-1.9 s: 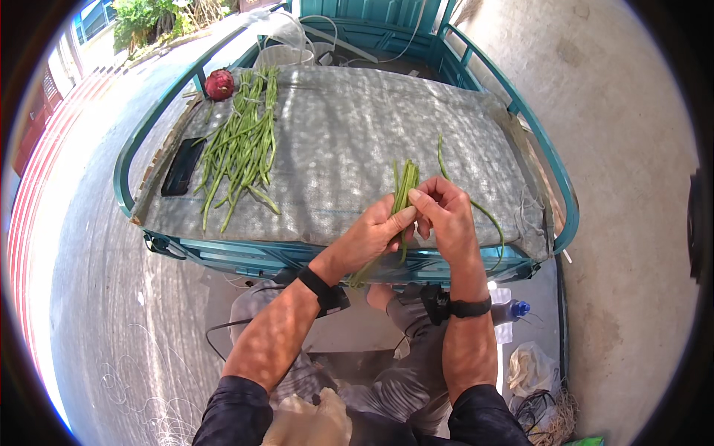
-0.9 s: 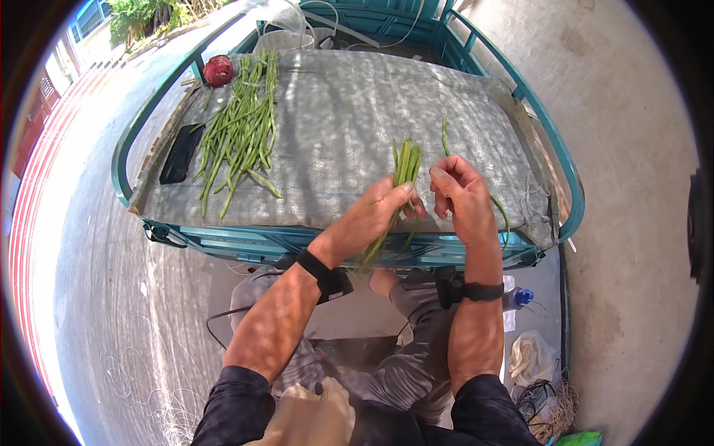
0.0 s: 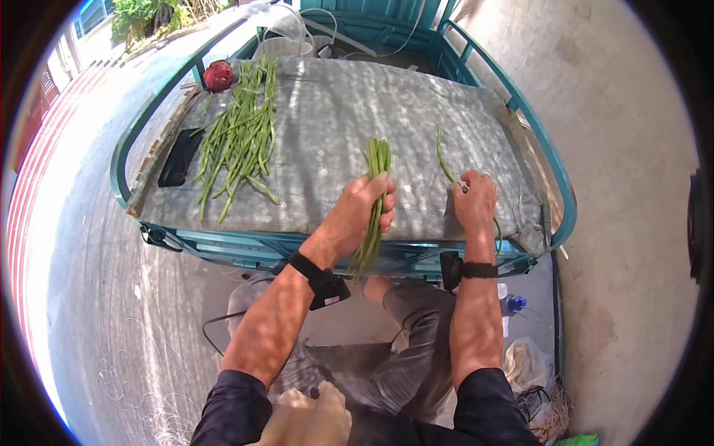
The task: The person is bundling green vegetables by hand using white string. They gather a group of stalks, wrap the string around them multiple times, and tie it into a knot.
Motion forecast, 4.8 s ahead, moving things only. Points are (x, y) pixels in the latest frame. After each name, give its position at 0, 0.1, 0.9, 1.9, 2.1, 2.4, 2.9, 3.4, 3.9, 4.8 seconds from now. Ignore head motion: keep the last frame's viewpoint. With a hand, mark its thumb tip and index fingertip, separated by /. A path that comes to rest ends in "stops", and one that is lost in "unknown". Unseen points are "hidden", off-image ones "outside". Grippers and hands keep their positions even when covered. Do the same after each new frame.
bundle of long green beans: (375, 205) (372, 207) (363, 207) (377, 209) (384, 209) (388, 211) (388, 216) (397, 217) (397, 222) (398, 255)
single long green bean: (465, 187) (464, 186) (377, 235) (403, 202) (405, 191) hidden hidden hidden hidden hidden
left hand: (388, 175)/(391, 194) (384, 174)/(386, 194) (365, 168)/(376, 187) (396, 185)/(398, 194) (402, 185)/(403, 194) (407, 196)/(411, 203) (411, 200)/(411, 209) (414, 208)/(421, 223) (417, 239)/(415, 197) (351, 155)/(352, 153)
right hand: (461, 182)/(469, 178) (458, 185)/(465, 182) (393, 243)/(399, 239) (416, 183)/(414, 188) (407, 186)/(409, 190) (409, 188)/(414, 196) (412, 194)/(418, 206) (421, 193)/(395, 185) (403, 177)/(393, 205) (435, 187)/(421, 218)

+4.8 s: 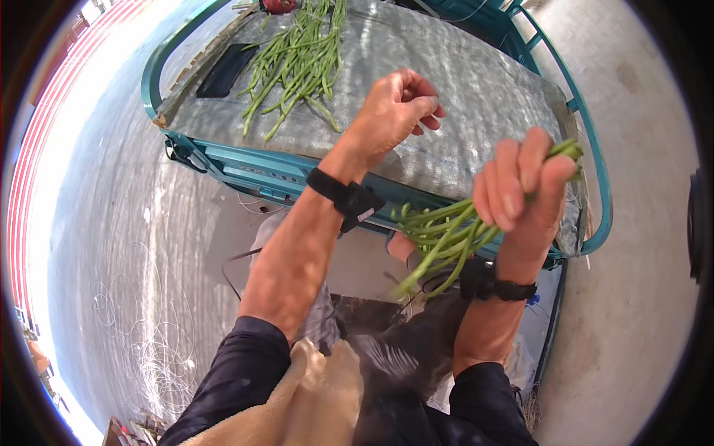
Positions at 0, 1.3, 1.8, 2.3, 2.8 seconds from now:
bundle of long green beans: (489, 212) (490, 179) (499, 198) (495, 191) (482, 218)
left hand: (436, 99)/(433, 98) (494, 205)/(490, 173) (483, 233)/(485, 222) (465, 230)/(460, 214) (469, 245)/(475, 232)
right hand: (546, 153)/(518, 180) (549, 132)/(522, 146) (569, 155)/(534, 170) (560, 157)/(528, 172) (575, 179)/(551, 181)

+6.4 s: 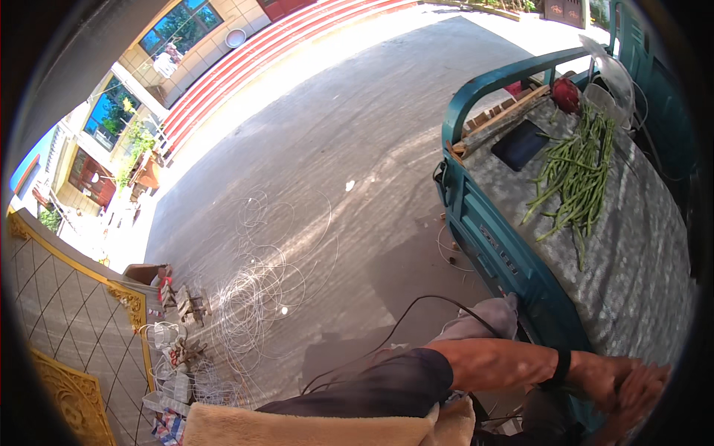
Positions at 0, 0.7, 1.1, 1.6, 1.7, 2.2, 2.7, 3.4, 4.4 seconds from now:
bundle of long green beans: (630, 396) (616, 362) (617, 366) (610, 380) (615, 380) (613, 376) (617, 376) (617, 340) (614, 337)
left hand: (620, 406)/(634, 396) (620, 379)/(605, 376) (612, 384)/(603, 381) (606, 399)/(598, 396) (612, 399)/(597, 401) (613, 391)/(592, 394) (615, 389)/(594, 389) (636, 334)/(618, 348) (633, 337)/(614, 347)

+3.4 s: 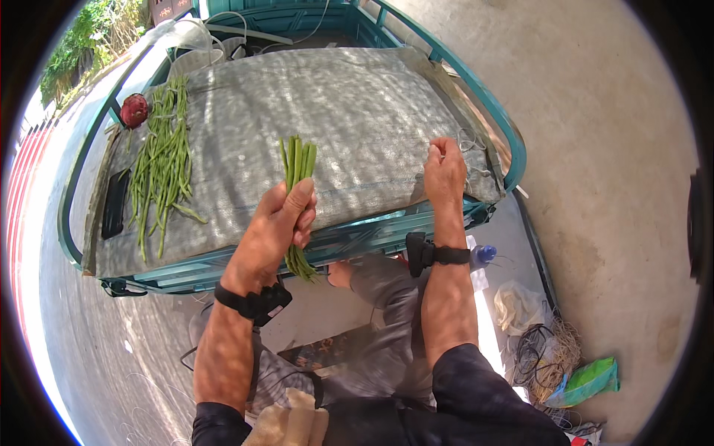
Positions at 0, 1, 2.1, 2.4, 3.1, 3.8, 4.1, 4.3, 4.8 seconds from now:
bundle of long green beans: (297, 207) (292, 210) (277, 204) (273, 206) (277, 205) (289, 207) (291, 207) (292, 212) (315, 246)
white string: (473, 162) (474, 151) (309, 180) (299, 181) (305, 186) (308, 202) (313, 204) (327, 194) (334, 226)
left hand: (307, 180)/(312, 206) (308, 185)/(307, 211) (286, 166)/(293, 193) (283, 167)/(294, 192) (289, 169)/(302, 187) (312, 181)/(307, 202) (314, 188)/(308, 207) (316, 194)/(306, 212) (339, 251)/(337, 245)
right hand: (433, 147)/(434, 146) (479, 166)/(489, 152) (338, 164)/(330, 159) (333, 167)/(327, 164) (327, 180)/(323, 169) (321, 189)/(322, 175) (328, 193)/(328, 182) (345, 179)/(343, 175) (340, 194)/(334, 184)

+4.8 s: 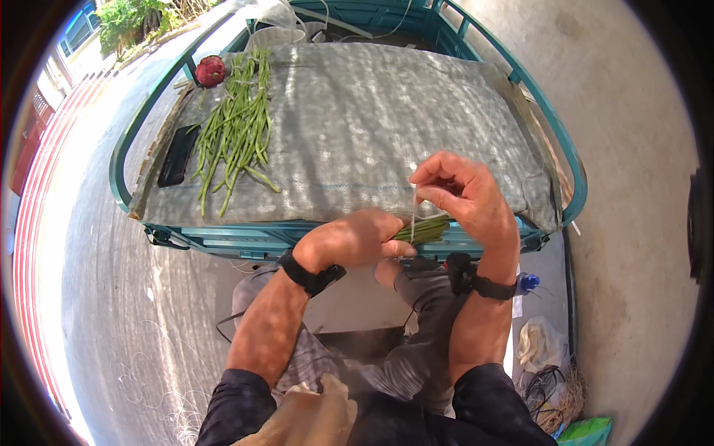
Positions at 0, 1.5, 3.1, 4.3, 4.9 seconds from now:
bundle of long green beans: (385, 236) (378, 205) (370, 192) (384, 212) (385, 200)
white string: (414, 221) (401, 191) (387, 173) (371, 161) (383, 158)
left hand: (409, 246)/(406, 240) (410, 197)/(398, 215) (375, 149)/(393, 165) (389, 165)/(401, 178) (380, 157)/(399, 180)
right hand: (426, 191)/(421, 181) (417, 174)/(412, 183) (400, 177)/(401, 185) (387, 191)/(385, 178) (396, 180)/(409, 170)

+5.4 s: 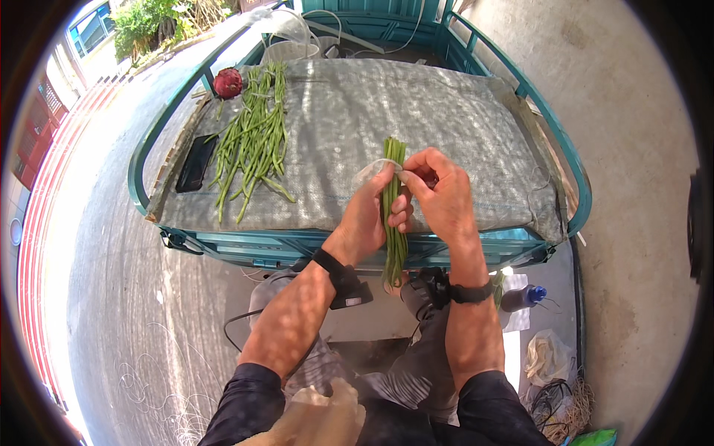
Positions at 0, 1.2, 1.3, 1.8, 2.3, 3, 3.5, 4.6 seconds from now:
left hand: (387, 163)/(404, 184) (401, 166)/(402, 164) (397, 166)/(395, 162) (387, 168)/(377, 159) stops
right hand: (407, 174)/(411, 169) (405, 160)/(409, 161) (403, 158)/(408, 161) (397, 161)/(401, 160) (391, 158)/(395, 160) stops

